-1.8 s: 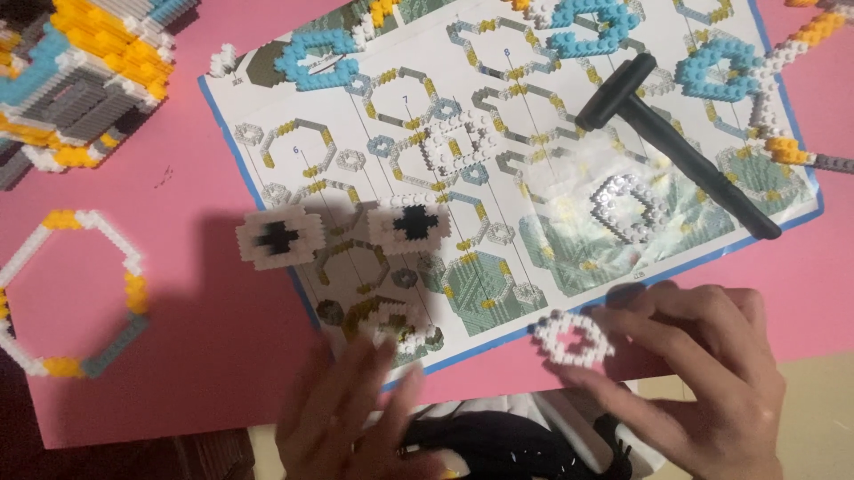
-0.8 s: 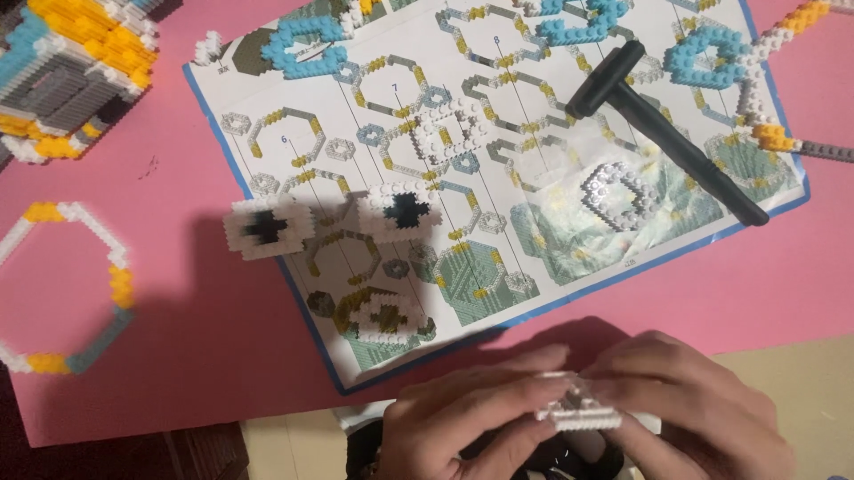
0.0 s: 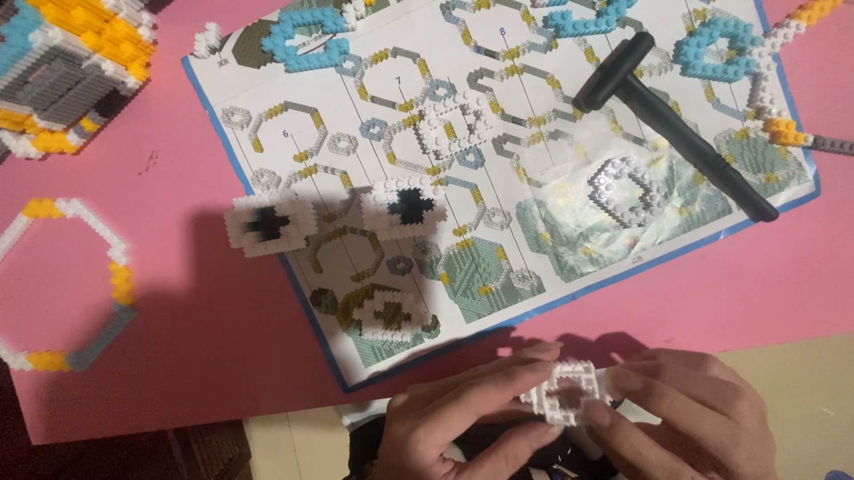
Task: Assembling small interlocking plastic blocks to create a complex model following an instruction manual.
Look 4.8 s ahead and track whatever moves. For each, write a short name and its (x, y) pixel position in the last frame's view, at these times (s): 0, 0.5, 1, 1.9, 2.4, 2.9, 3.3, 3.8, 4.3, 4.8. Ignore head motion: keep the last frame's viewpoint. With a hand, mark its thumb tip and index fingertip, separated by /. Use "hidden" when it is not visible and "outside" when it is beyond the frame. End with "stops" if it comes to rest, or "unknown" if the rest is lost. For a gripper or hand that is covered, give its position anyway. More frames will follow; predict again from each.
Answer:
white block assembly: (567, 392) (562, 438) (567, 430) (547, 436) (583, 456) (595, 416) (600, 434) (591, 422) (576, 398) (552, 368)
left hand: (548, 445)/(546, 370) (534, 464)/(540, 410) (537, 429)/(538, 408) (518, 416)/(521, 402) (547, 428)/(539, 418) (574, 436)/(560, 390) (581, 454)/(569, 429) (573, 435)/(563, 426) (551, 398)/(550, 396) (536, 366)/(527, 361)
right hand: (589, 423)/(598, 408) (587, 456)/(617, 441) (592, 461)/(589, 432) (565, 476)/(564, 450) outside/(589, 446) (625, 448)/(616, 417) (625, 469)/(613, 437) (620, 442)/(611, 420) (587, 414)/(576, 399) (568, 381)/(558, 386)

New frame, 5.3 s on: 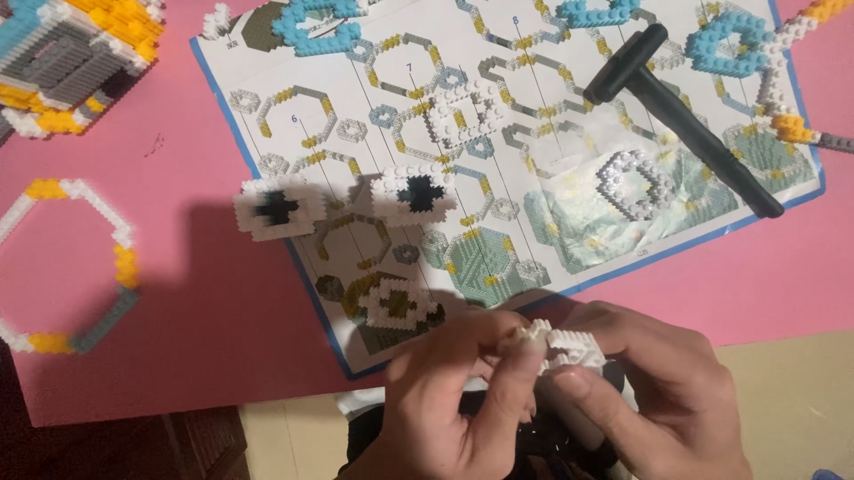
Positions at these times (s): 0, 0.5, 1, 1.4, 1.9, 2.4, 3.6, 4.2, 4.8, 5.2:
white block assembly: (560, 347) (530, 320) (521, 350) (525, 356) (537, 341) (572, 325) (607, 262) stops
white block cluster: hidden (589, 365) (605, 286) (577, 260) (543, 228) (543, 228) (581, 378) (548, 385) (611, 445) (622, 350)
left hand: (536, 353)/(527, 333) (535, 352)/(523, 357) (497, 347)/(492, 313) (504, 352)/(502, 340) (515, 356)/(516, 339) (569, 354)/(539, 327) (564, 406)/(557, 393) (549, 398)/(534, 385) (533, 377)/(510, 365) (508, 332)/(514, 314)
right hand: (561, 382)/(557, 368) (568, 389)/(563, 379) (627, 287)/(618, 256) (605, 225)/(577, 190) (553, 387)/(566, 341) (591, 353)/(592, 343) (573, 415)/(568, 395) (532, 431)/(537, 411) (590, 448)/(596, 424) (609, 360)/(622, 342)

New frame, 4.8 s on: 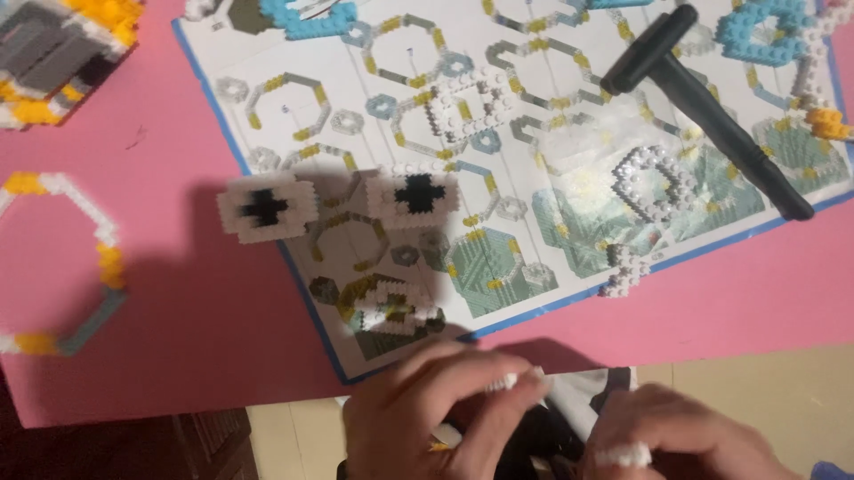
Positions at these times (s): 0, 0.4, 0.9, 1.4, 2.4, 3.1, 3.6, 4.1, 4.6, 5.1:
white block assembly: (624, 269) (624, 269) (624, 269) (624, 269) (609, 315) (590, 305) (585, 305) (589, 300) (596, 304) (589, 325)
white block cluster: (623, 456) (638, 356) hidden hidden (503, 288) stops
left hand: (544, 387)/(519, 377) (517, 339)/(525, 323) (547, 315)/(546, 292) (560, 323)/(557, 304) (564, 325)/(571, 318) (553, 322)/(562, 306) (555, 329)/(559, 305) (554, 331)/(559, 302) (558, 344)/(559, 314) (555, 372)/(551, 323)
right hand: (600, 456)/(607, 431) (622, 364)/(638, 347) (570, 346)/(585, 311) (629, 344)/(681, 280) (599, 364)/(619, 307) (593, 361)/(609, 305) (595, 368)/(609, 305) (589, 357)/(615, 315) (600, 344)/(628, 313) (586, 372)/(603, 310)

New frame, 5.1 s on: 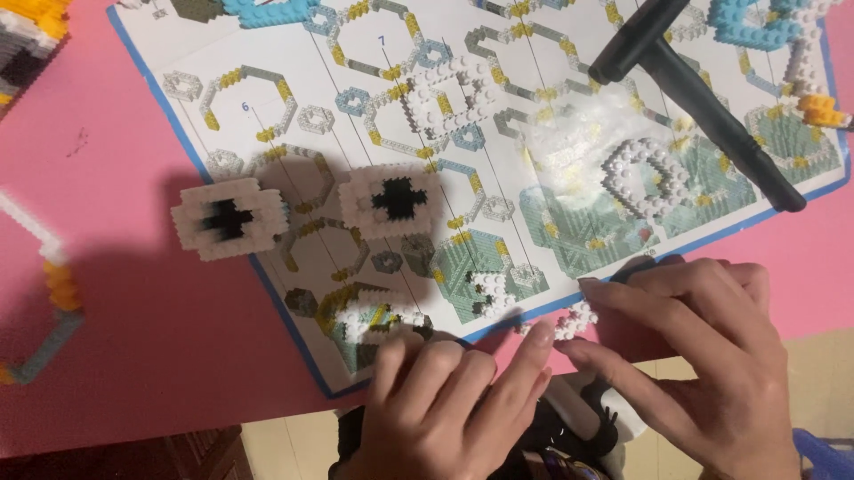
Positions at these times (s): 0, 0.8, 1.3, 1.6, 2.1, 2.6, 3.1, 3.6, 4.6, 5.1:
white block assembly: (574, 321) (567, 323) (573, 324) (610, 333) (600, 373) (592, 382) (601, 408) (598, 430) (557, 393) (533, 402)
left hand: (540, 369)/(535, 320) (501, 334)/(496, 300) (496, 325)/(487, 302) (490, 330)/(489, 303) (564, 430)/(536, 366) (552, 404)/(561, 412) (560, 428)/(575, 433) (591, 447)/(589, 413) (566, 404)/(557, 391) (524, 406)/(528, 398)
right hand: (572, 367)/(588, 304) (563, 372)/(621, 272) (578, 359)/(602, 306) (614, 369)/(647, 333) (599, 390)/(636, 346) (613, 414)/(646, 366) (615, 424)/(621, 401) (612, 440)/(618, 409) (597, 404)/(595, 393) (617, 347)/(625, 356)

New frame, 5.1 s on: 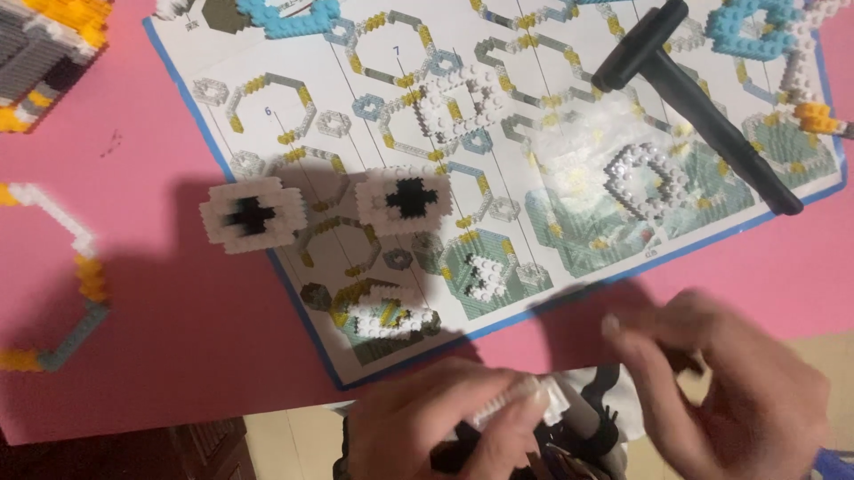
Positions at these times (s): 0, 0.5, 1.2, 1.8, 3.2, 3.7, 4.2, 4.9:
white block assembly: (536, 399) (532, 362) (540, 386) (549, 377) (574, 385) (569, 366) stops
tiny white single-stud block: (610, 324) (605, 290) stops
straight white block strip: hidden hidden hidden hidden hidden (624, 397) (603, 371) (591, 359)
left hand: (528, 402)/(532, 396) (514, 367)/(529, 362) (563, 378)/(559, 370) (535, 377)/(546, 352) (558, 410)/(563, 384) (553, 386)/(566, 368) (552, 392)/(572, 372) (549, 386)/(574, 371)
right hand: (620, 350)/(628, 358) (549, 413)/(552, 394) (561, 410)/(558, 396) (669, 296)/(677, 284) (593, 393)/(593, 402) (623, 407)/(613, 410) (621, 390)/(592, 391) (616, 372)/(603, 399)

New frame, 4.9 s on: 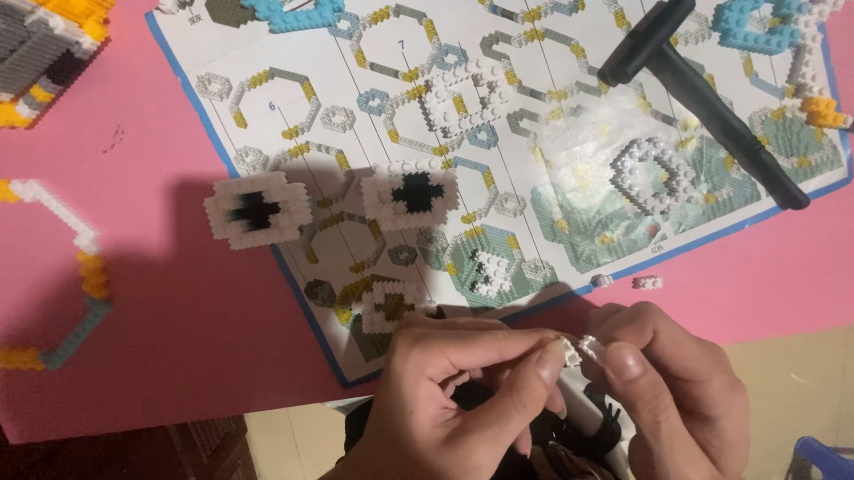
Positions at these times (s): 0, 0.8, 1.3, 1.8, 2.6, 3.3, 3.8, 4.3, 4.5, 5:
white block assembly: (570, 353) (569, 346) (739, 235) outside (664, 111) (644, 118) (630, 112) (645, 62) hidden outside
straight white block strip: (590, 347) hidden hidden hidden hidden (649, 125) (638, 118) (636, 99) (665, 9) outside
left hand: (552, 371)/(575, 356) (552, 371)/(569, 357) (752, 392)/(785, 304) unknown
right hand: (615, 359)/(602, 386) (595, 354)/(581, 382) (741, 237)/(737, 271) (711, 69)/(725, 116) (625, 183)/(674, 51) (626, 188)/(661, 58) (621, 178)/(656, 56) (612, 162)/(651, 40) (638, 73)/outside (576, 39)/outside

